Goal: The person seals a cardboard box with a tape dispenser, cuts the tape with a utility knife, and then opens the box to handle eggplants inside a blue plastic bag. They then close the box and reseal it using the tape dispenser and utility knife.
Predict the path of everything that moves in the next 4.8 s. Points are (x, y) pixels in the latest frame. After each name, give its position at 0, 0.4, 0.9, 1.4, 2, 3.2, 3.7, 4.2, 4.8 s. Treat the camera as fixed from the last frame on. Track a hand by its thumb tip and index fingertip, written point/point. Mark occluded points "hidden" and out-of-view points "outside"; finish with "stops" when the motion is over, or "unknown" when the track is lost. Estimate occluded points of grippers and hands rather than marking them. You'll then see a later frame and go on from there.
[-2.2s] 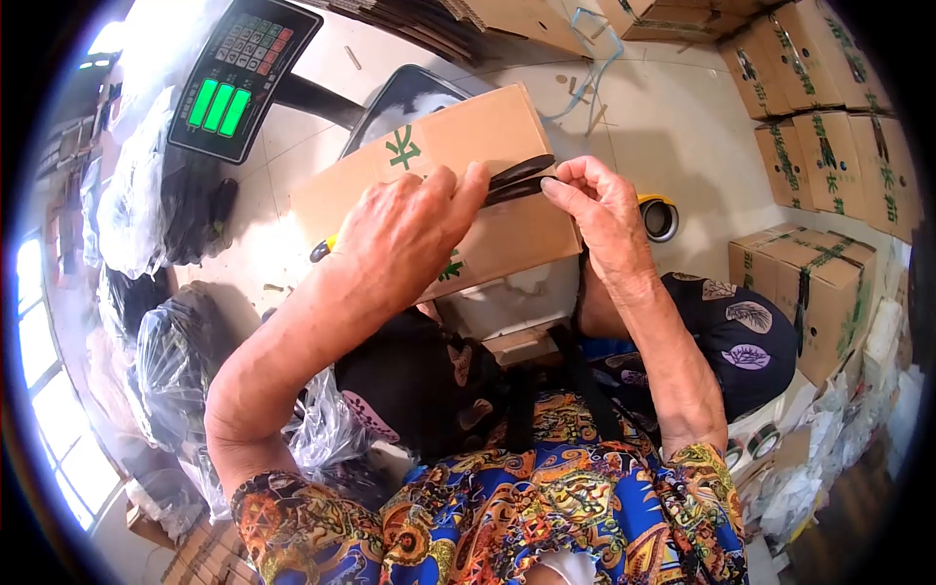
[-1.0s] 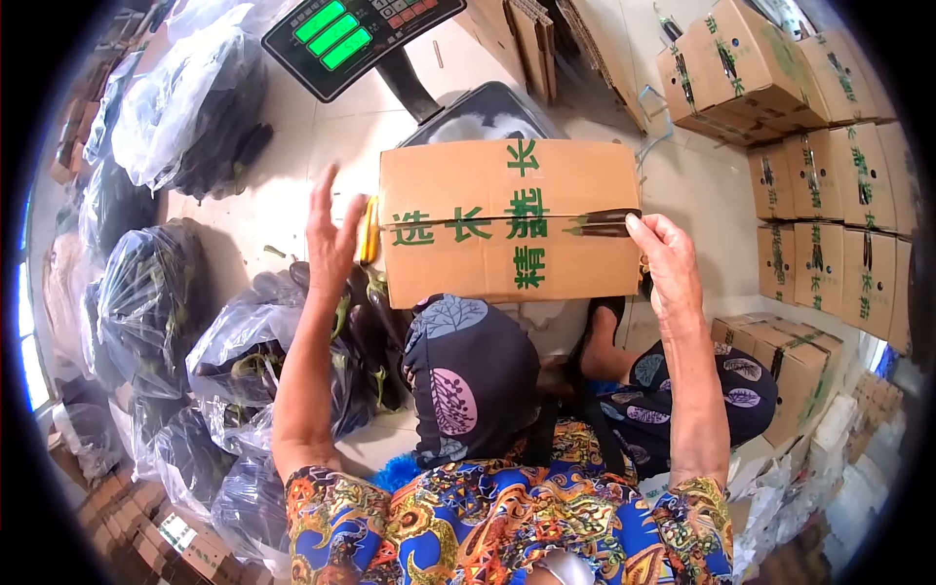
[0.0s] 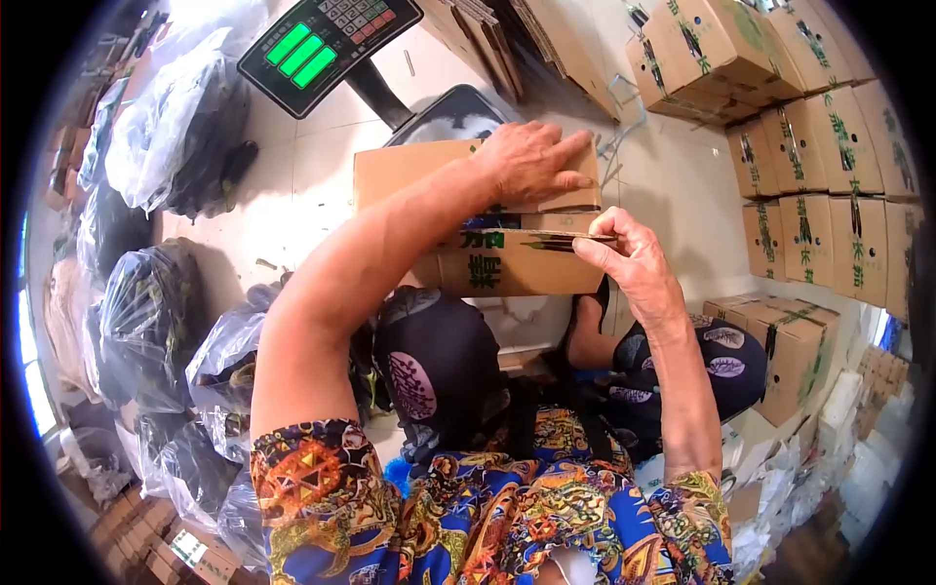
cardboard box with green-printed tape: (480, 219) (483, 214) (511, 242) (534, 236) (526, 246) (519, 234) stops
blue plastic bag: hidden (509, 248) (509, 248) (509, 248) (509, 248) (560, 270) (578, 244) (547, 247) (524, 212)
left hand: (581, 181)/(581, 136) (491, 182)/(522, 134) (407, 197)/(414, 188) (438, 206)/(444, 192) (462, 306)/(482, 309) (520, 284)/(541, 254) (441, 230)/(443, 214) (365, 225)/(380, 212) (531, 211)/(520, 188)
right hand: (582, 242)/(584, 244) (599, 279)/(593, 267) (658, 212)/(645, 187) (650, 227)/(645, 227) (587, 189)/(582, 153) (612, 353)/(607, 327) (745, 228)/(751, 207) (641, 211)/(644, 209) (584, 246)/(580, 230)

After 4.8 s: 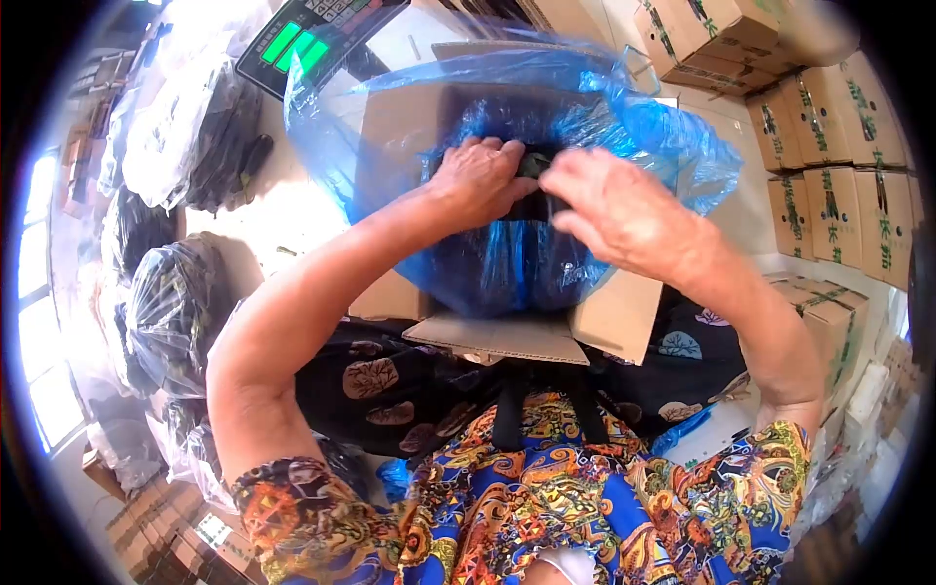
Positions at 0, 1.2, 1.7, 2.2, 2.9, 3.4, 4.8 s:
blue plastic bag: (512, 183) (526, 167) (590, 190) (491, 207) (481, 197) (502, 205) (521, 197)
curved purple eggplant: hidden (542, 210) (193, 199) (180, 272) (294, 247) (203, 248) (542, 236)
straight purple eggplant: hidden (526, 245) (188, 393) (216, 290) (327, 258) (315, 272) (315, 272)
left hand: (522, 183)/(511, 160) (500, 190)/(511, 173) (96, 315)/(101, 243) (175, 286)/(169, 262) (283, 270)/(274, 246) (153, 310)/(143, 278) (530, 157)/(548, 159)
right hand: (568, 213)/(562, 197) (605, 227)/(606, 216) (594, 269)/(576, 228) (555, 251)/(537, 230) (556, 189)/(578, 133) (577, 313)/(544, 289) (663, 110)/(640, 127)

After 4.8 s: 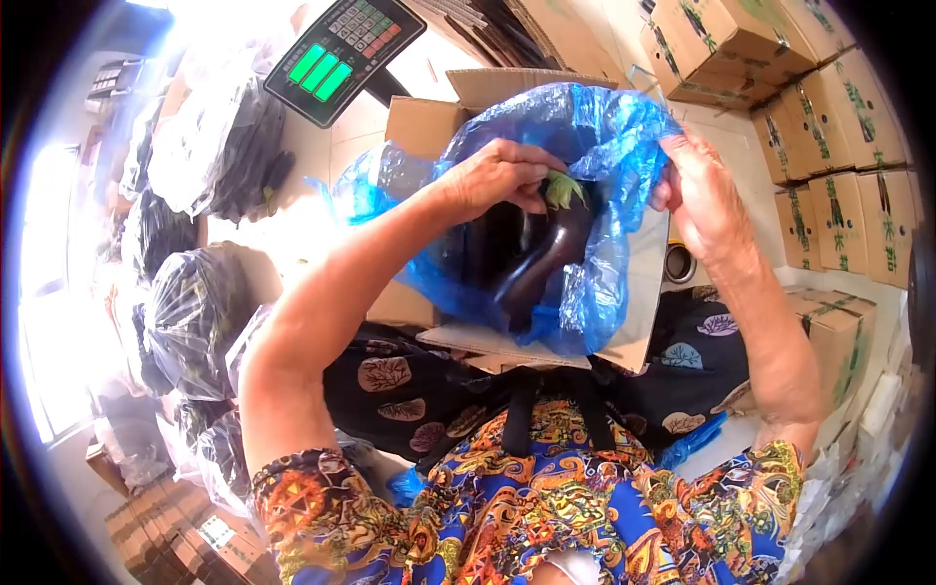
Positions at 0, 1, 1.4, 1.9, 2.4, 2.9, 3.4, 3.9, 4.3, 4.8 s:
blue plastic bag: (534, 212) (518, 209) (517, 215) (506, 211) (494, 216) (496, 214) (499, 241) (508, 240) (504, 244) (525, 216)
curved purple eggplant: (553, 249) (562, 242) (566, 245) (558, 236) (515, 251) hidden hidden hidden hidden hidden
left hand: (542, 175)/(559, 177) (557, 290)/(538, 238) (564, 291)/(536, 239) (552, 278)/(527, 251) (401, 206)/(382, 153) (409, 225)/(409, 214) (495, 183)/(512, 105) (390, 282)/(447, 253) (472, 230)/(478, 219) (487, 131)/(491, 120)
right hand: (661, 126)/(640, 143) (664, 129)/(631, 138) (671, 119)/(636, 132) (625, 162)/(583, 148) (723, 96)/(655, 92) (578, 300)/(549, 254) (503, 312)/(481, 278) (525, 289)/(514, 281) (534, 267)/(526, 261) (537, 313)/(526, 297)

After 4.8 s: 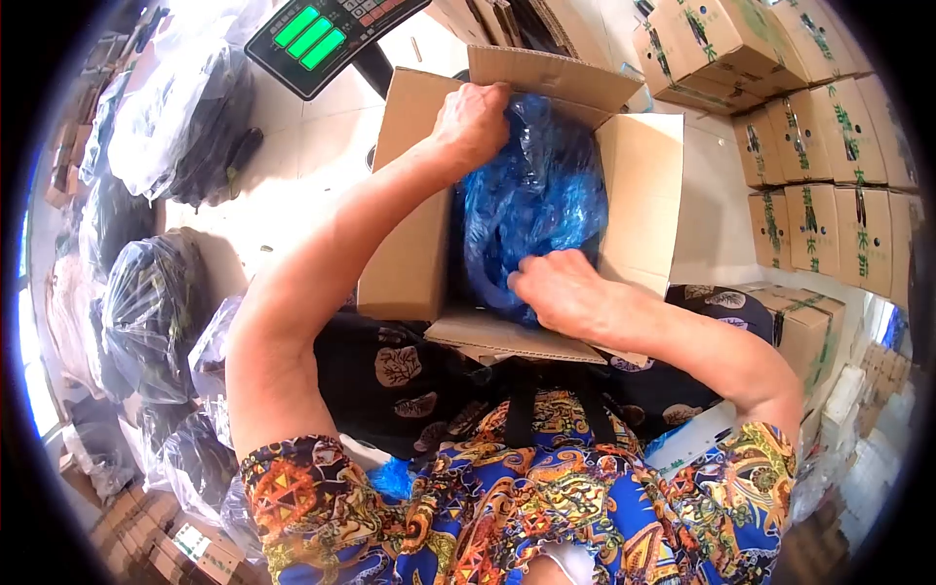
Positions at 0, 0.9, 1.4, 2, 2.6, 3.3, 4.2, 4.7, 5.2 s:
cardboard box with green-printed tape: (522, 209) (522, 209) (521, 204) (526, 211) (502, 209) (522, 193) (532, 191) (519, 189) (521, 190)
yellow tape dispenser: (666, 256) (666, 256) (666, 256) (666, 256) (666, 256) (666, 256) (666, 256) (631, 271) (677, 140)
left hand: (494, 115)/(499, 104) (499, 158)/(500, 156) (522, 75)/(545, 55) (524, 217)/(524, 135) (484, 250)/(529, 156) (558, 163)/(548, 106) (536, 114)/(517, 65) (533, 100)/(510, 68) (536, 98)/(508, 74)
right hand: (540, 305)/(529, 289) (589, 194)/(601, 177) (530, 206)/(522, 188) (554, 290)/(567, 280) (594, 214)/(597, 167) (543, 183)/(593, 122) (605, 166)/(605, 110) (647, 276)/(651, 264) (691, 200)/(682, 121)

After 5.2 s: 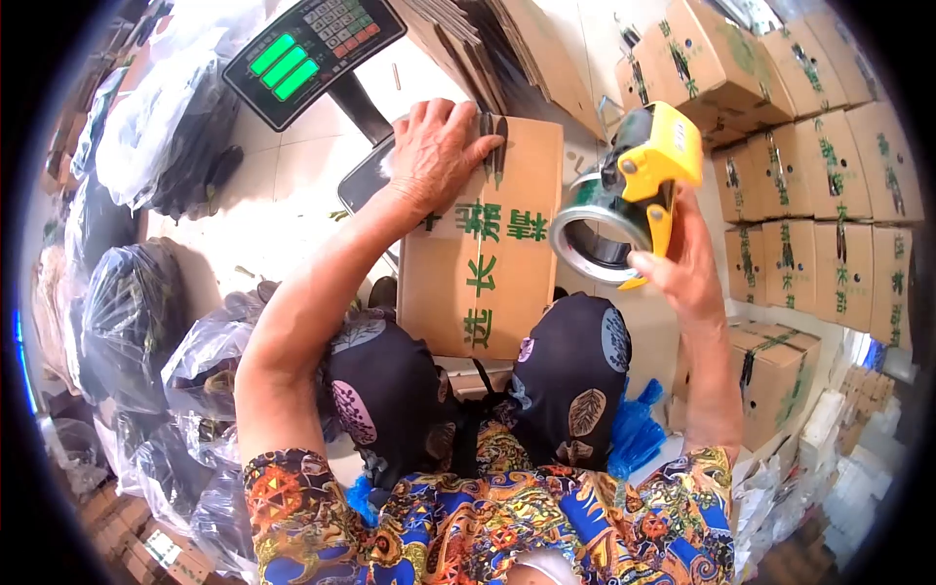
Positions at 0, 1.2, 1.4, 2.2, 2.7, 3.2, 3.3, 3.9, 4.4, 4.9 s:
yellow tape dispenser: (629, 197) (473, 210) (495, 219) (483, 213) (493, 216) (474, 228) (474, 226) (592, 241) (628, 270) (607, 240)
left hand: (495, 142)/(469, 115) (367, 195)/(382, 207) (325, 213)/(336, 225) (400, 215)/(406, 229) (418, 194)/(422, 182) (489, 155)/(482, 103) (494, 156)/(485, 107) (499, 150)/(484, 116) (505, 152)/(483, 117) (496, 149)/(482, 115)
right hand: (641, 260)/(642, 171) (496, 245)/(489, 186) (516, 247)/(512, 194) (493, 239)/(488, 190) (510, 241)/(495, 189) (514, 256)/(511, 198) (517, 254)/(511, 196) (626, 264)/(623, 212) (641, 286)/(647, 254) (586, 243)/(586, 231)

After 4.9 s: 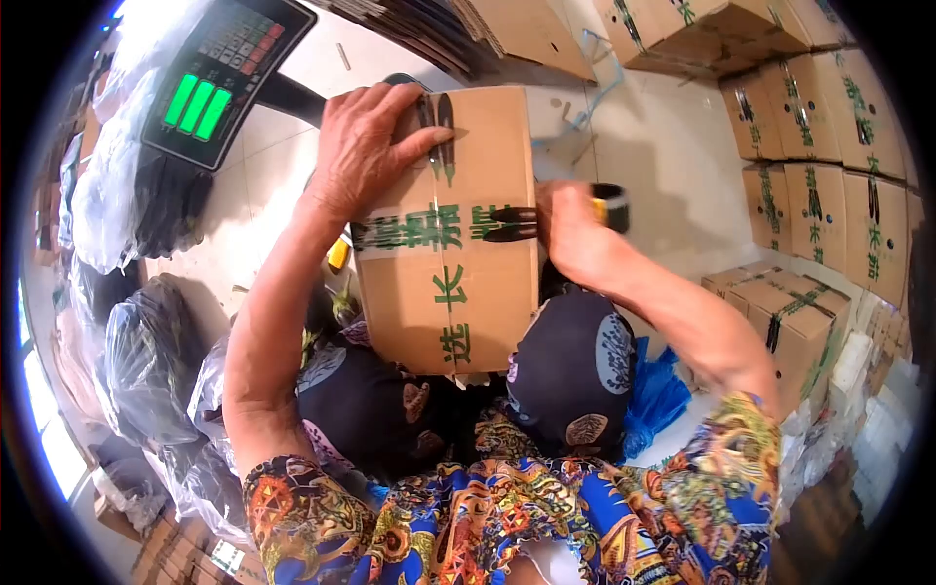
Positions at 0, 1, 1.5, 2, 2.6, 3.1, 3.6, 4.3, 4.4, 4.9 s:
cardboard box with green-printed tape: (446, 230) (453, 196) (477, 185) (488, 198) (488, 198) (488, 198) (492, 201) (455, 215) (450, 210) (458, 210)
yellow tape dispenser: (604, 209) (616, 268) (624, 135) (436, 217) (361, 233) (357, 227) (376, 225) (366, 224) (384, 227) (672, 192)
left hand: (441, 134)/(418, 94) (320, 141)/(321, 146) (327, 272)/(313, 248) (319, 210)/(349, 219) (241, 259)/(249, 260) (293, 234)/(303, 237) (376, 204)/(372, 206) (340, 167)/(318, 143) (334, 168)/(314, 145) (327, 169)/(312, 150)
right hand: (579, 216)/(577, 202) (649, 252)/(615, 254) (638, 152)/(632, 106) (464, 277)/(450, 182) (397, 271)/(360, 192) (386, 257)/(356, 190) (398, 250)/(372, 192) (414, 247)/(382, 186) (438, 248)/(404, 182) (695, 220)/(693, 161)

